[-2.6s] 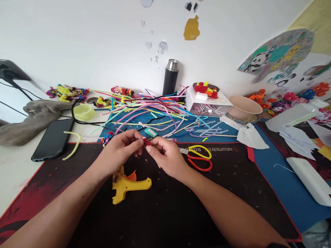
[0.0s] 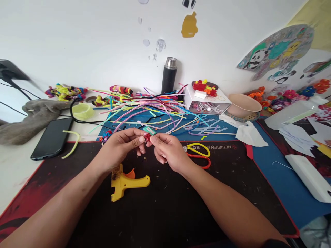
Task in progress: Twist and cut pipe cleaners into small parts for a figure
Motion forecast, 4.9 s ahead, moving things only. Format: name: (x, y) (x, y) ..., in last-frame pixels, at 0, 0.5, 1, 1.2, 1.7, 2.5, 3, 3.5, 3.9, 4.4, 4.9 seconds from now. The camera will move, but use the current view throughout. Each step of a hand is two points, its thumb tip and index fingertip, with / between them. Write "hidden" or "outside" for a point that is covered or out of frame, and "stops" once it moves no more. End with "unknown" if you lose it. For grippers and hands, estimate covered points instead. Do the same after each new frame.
left hand: (148, 137)/(150, 139) (148, 139)/(147, 141) (148, 140)/(148, 138) (149, 139)/(147, 137) (151, 142)/(149, 141) (150, 138)/(150, 140) (150, 138)/(146, 138) (152, 142)/(149, 142) (153, 145)/(149, 143) (152, 140)/(149, 141) (149, 142)/(145, 144)
right hand: (149, 136)/(150, 146) (146, 141)/(147, 150) (148, 138)/(149, 148) (149, 136)/(150, 143) (147, 140)/(150, 145) (147, 138)/(151, 144) (149, 136)/(151, 143) (147, 140)/(153, 144) (147, 141)/(153, 145) (148, 137)/(152, 143) (147, 141)/(150, 144)

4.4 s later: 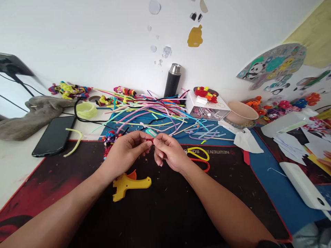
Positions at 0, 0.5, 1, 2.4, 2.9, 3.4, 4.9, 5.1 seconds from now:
small red pipe cleaner part: (152, 141) (151, 143) (151, 140) (149, 153) stops
small red pipe cleaner part: hidden hidden (143, 140) (148, 141) (150, 142) (150, 144) (152, 141) (151, 142)
left hand: (157, 142)/(153, 143) (153, 144)/(148, 146) (143, 132)/(141, 129) (147, 143)/(144, 145) (151, 142)/(148, 145) (150, 144)/(149, 147) (153, 142)/(149, 143) (153, 141)/(149, 145)

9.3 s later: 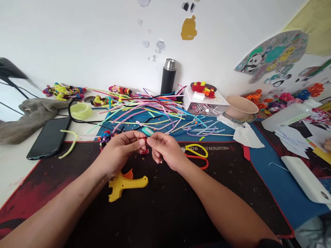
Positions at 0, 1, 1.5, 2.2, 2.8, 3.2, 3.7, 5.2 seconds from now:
small red pipe cleaner part: (145, 140) (145, 140) (157, 129) (147, 137) stops
right hand: (146, 138)/(151, 145) (144, 140)/(149, 145) (158, 126)/(160, 136) (151, 131)/(152, 145) (148, 136)/(151, 140) (147, 137)/(150, 142) (146, 139)/(150, 143) (147, 136)/(151, 144)

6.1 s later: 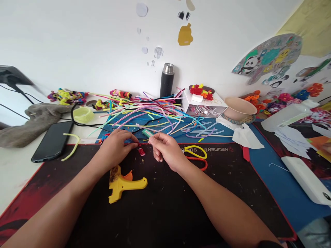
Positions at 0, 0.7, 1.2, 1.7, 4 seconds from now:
left hand: (138, 143)/(137, 144) (136, 140)/(138, 140) (141, 154)/(141, 155) (107, 121)/(108, 117) (95, 123)/(89, 126)
right hand: (148, 136)/(151, 143) (144, 142)/(148, 147) (144, 145)/(146, 149) (147, 139)/(151, 144) (144, 143)/(150, 153)

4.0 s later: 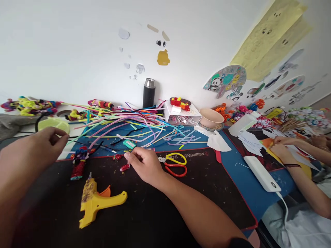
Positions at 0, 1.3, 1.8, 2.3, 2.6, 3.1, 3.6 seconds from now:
left hand: (68, 135)/(59, 139) (71, 134)/(70, 133) unknown
right hand: (124, 153)/(131, 164) (122, 157)/(129, 165) (120, 157)/(127, 164) (120, 158)/(129, 166) (122, 156)/(131, 165) (129, 148)/(133, 161) (133, 146)/(136, 159)

